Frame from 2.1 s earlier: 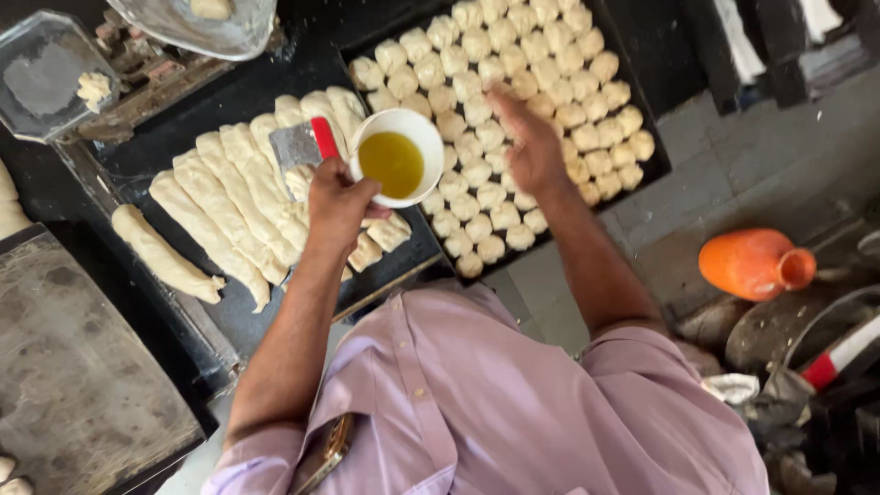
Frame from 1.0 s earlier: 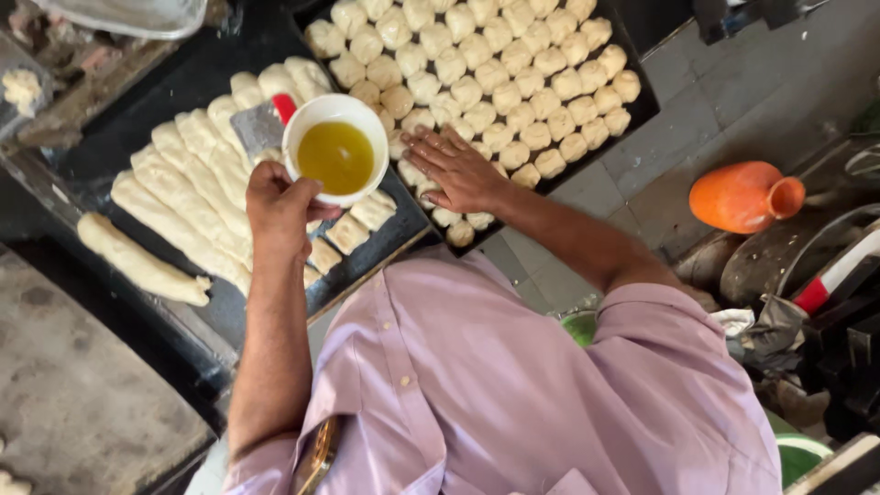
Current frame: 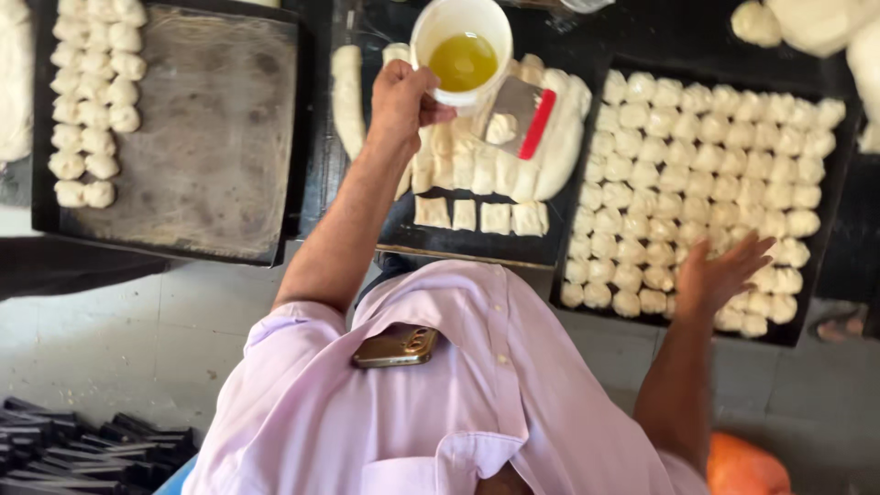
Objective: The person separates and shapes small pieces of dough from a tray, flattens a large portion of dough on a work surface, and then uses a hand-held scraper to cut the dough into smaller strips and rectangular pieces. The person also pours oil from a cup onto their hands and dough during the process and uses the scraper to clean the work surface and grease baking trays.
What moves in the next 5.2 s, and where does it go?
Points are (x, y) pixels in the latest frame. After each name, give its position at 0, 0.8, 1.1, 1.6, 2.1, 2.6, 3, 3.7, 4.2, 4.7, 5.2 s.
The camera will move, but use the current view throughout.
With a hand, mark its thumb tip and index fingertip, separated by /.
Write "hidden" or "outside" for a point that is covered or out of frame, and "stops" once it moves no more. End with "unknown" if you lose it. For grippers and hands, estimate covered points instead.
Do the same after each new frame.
white plastic cup of oil: (461, 49) outside outside stops
dark square baking tray: hidden hidden hidden hidden hidden hidden hidden hidden (640, 365) (531, 121) (579, 102)
small round dough lump: (502, 129) (502, 129) (502, 129) (502, 129) (502, 129) (502, 129) (502, 129) (502, 129) (502, 129) (502, 129) (368, 37)
left hand: (430, 74)/(419, 76) outside (374, 22)/(364, 21) (413, 170)/(409, 163) (413, 193)/(411, 180) (426, 217)/(427, 205) (445, 220)/(444, 210) (699, 428)/(703, 399) (460, 267)/(498, 213) (404, 92)/(416, 44) (379, 60)/(378, 24)
right hand: (690, 238)/(745, 231) (612, 201)/(640, 176) (636, 169)/(669, 146) (588, 150)/(626, 119) (491, 211)/(531, 187) (683, 442)/(705, 456) outside outside outside (498, 240)/(500, 240) (441, 77)/(449, 63)

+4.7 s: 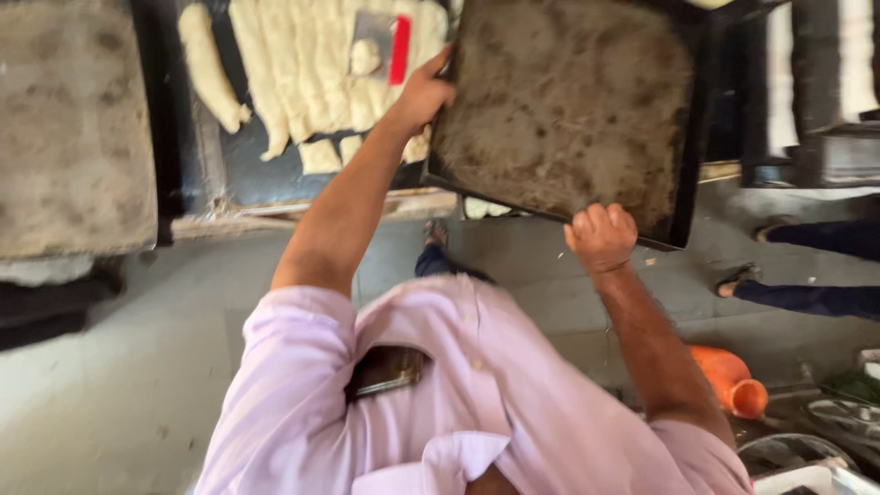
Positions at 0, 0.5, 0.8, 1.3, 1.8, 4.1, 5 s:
metal dough scraper with red handle: (381, 48) (381, 48) (436, 36) (688, 38) (695, 21) (628, 15) (738, 42)
dark square baking tray: (571, 110) (620, 85) (620, 85) (620, 85) (637, 88) (644, 92) (640, 79)
small round dough lump: (364, 56) (398, 54) (389, 51) (374, 46) stops
left hand: (447, 101)/(447, 49) (402, 71)/(397, 33) (389, 52)/(381, 25) (492, 100)/(483, 68) (510, 123)/(507, 73) (517, 118)/(515, 66) (523, 110)/(522, 66)
right hand: (573, 230)/(584, 230) (502, 82)/(508, 67) (438, 33)/(474, 23) (687, 47)/(717, 34) (692, 20)/(723, 9) (609, 23)/outside (709, 68)/(728, 60)

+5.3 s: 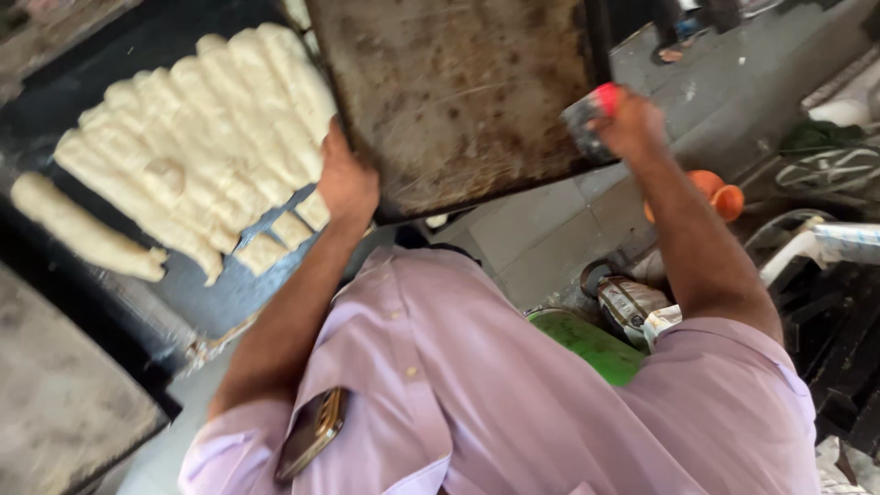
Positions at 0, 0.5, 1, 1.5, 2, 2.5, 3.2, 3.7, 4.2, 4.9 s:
metal dough scraper with red handle: (594, 121) (421, 147) (420, 1) (325, 63) (535, 101) (589, 138) (524, 168) (564, 126) (634, 118) (513, 90)
dark square baking tray: (461, 85) (472, 65) (468, 50) (455, 37) outside (291, 95) (143, 385) (117, 380) (339, 37) (420, 22)
left hand: (359, 152)/(332, 114) (353, 151)/(326, 120) (352, 146)/(320, 118) (313, 120)/(300, 102) (321, 86)/(310, 68) (211, 286)/(165, 256) (209, 477)/(166, 472) outside (254, 218)/(229, 175) (283, 128)/(265, 116)
right hand: (590, 124)/(614, 96) (415, 151)/(444, 109) outside (332, 79)/(317, 33) (522, 103)/(557, 80) (578, 143)/(620, 124) (520, 168)/(543, 128) (561, 119)/(582, 86) (630, 110)/(657, 69) (519, 82)/(533, 45)

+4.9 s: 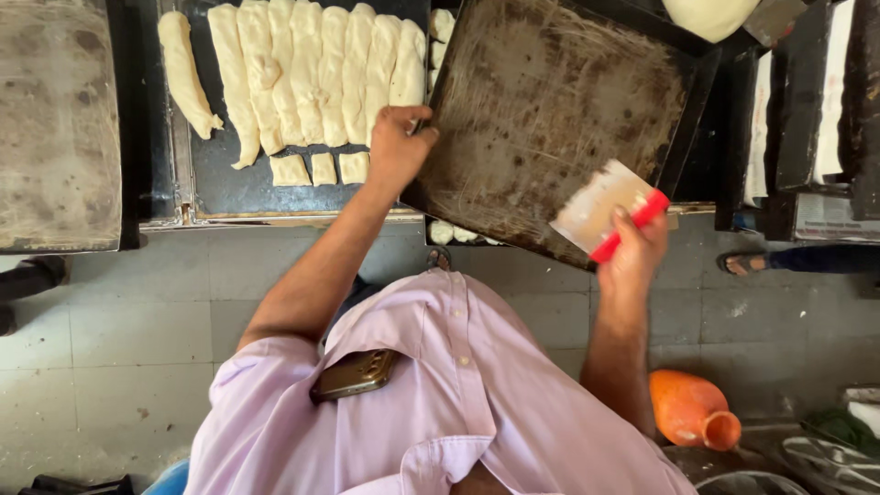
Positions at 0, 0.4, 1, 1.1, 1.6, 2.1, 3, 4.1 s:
metal dough scraper with red handle: (609, 212) (479, 160) (331, 278) (312, 304) (339, 257) (360, 233) (401, 91) (422, 102)
dark square baking tray: (561, 124) (580, 202) stops
left hand: (433, 133)/(426, 116) (419, 242)/(411, 216) (307, 338)/(294, 348) (275, 358)/(271, 361) (222, 311)/(213, 305) (215, 230)/(221, 228) (208, 263)/(198, 254) (221, 252)/(233, 260)
right hand: (618, 209)/(643, 191) (476, 162)/(490, 137) (289, 331)/(278, 303) (267, 359)/(250, 333) (287, 302)/(278, 275) (306, 262)/(305, 237) (373, 105)/(379, 79) unknown

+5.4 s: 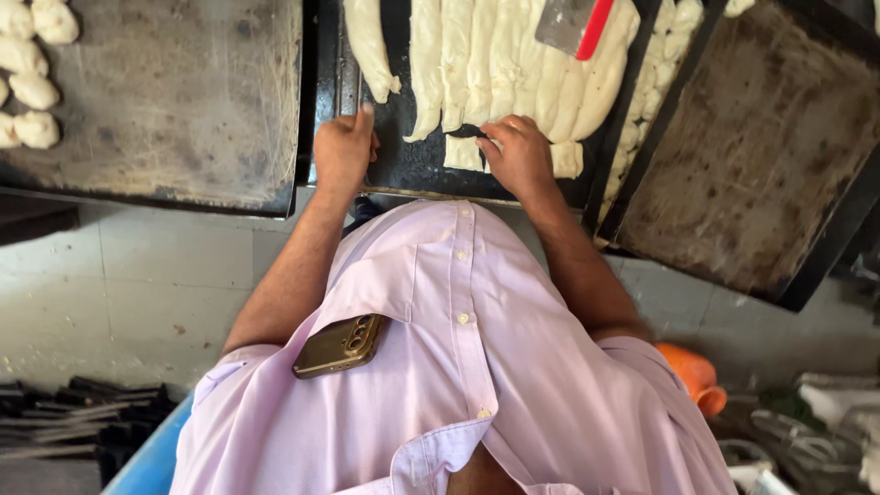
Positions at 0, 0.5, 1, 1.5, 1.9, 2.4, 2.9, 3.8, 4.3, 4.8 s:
small cut dough piece: (463, 153) (439, 151) (457, 119) (459, 105) (455, 101) (448, 102) (465, 103) (508, 113) (838, 20) (792, 7)
left hand: (375, 118)/(370, 138) (410, 152)/(397, 124) (458, 124)/(451, 99) (461, 108)/(467, 91) (474, 113)/(461, 59) (456, 101)/(449, 105) (458, 123)/(461, 74) (498, 115)/(504, 108) (464, 103)/(463, 96) (475, 103)/(473, 95)
right hand: (481, 143)/(485, 131) (442, 152)/(447, 138) (470, 109)/(472, 104) (468, 119)/(475, 102) (472, 108)/(475, 90) (522, 190)/(523, 181) (477, 91)/(485, 97) (531, 120)/(543, 97) outside (700, 54)/(694, 58)

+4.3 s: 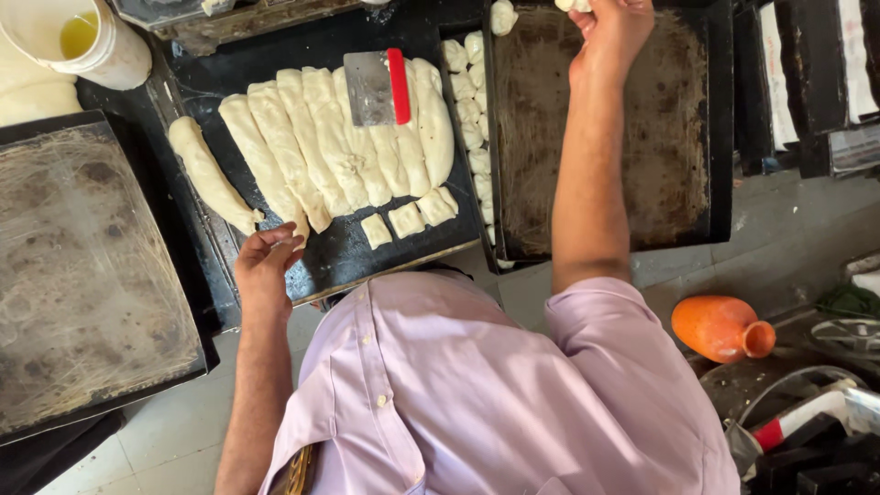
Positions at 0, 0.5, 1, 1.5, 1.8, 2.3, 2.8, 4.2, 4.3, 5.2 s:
small cut dough piece: (572, 4) (540, 4) (514, 3) stops
small cut dough piece: (375, 231) (375, 231) (376, 231) (210, 212) (212, 221) (227, 217) (245, 220) (243, 204) (244, 203) (469, 75)
left hand: (290, 240)/(287, 234) (306, 230)/(302, 222) (343, 248)/(334, 228) (159, 231)/(160, 221) (163, 239)/(157, 233) (177, 235)/(167, 229) (196, 245)/(191, 229) (194, 221)/(200, 200) (188, 215)/(196, 196) (238, 216)/(238, 207)
right hand: outside (459, 102)/(459, 105) (362, 246)/(358, 235) (234, 232)/(220, 226) (197, 225)/(182, 214) (227, 222)/(215, 218) (200, 246)/(182, 227) (193, 249)/(178, 235) (199, 243)/(181, 235) (451, 94)/(468, 74)

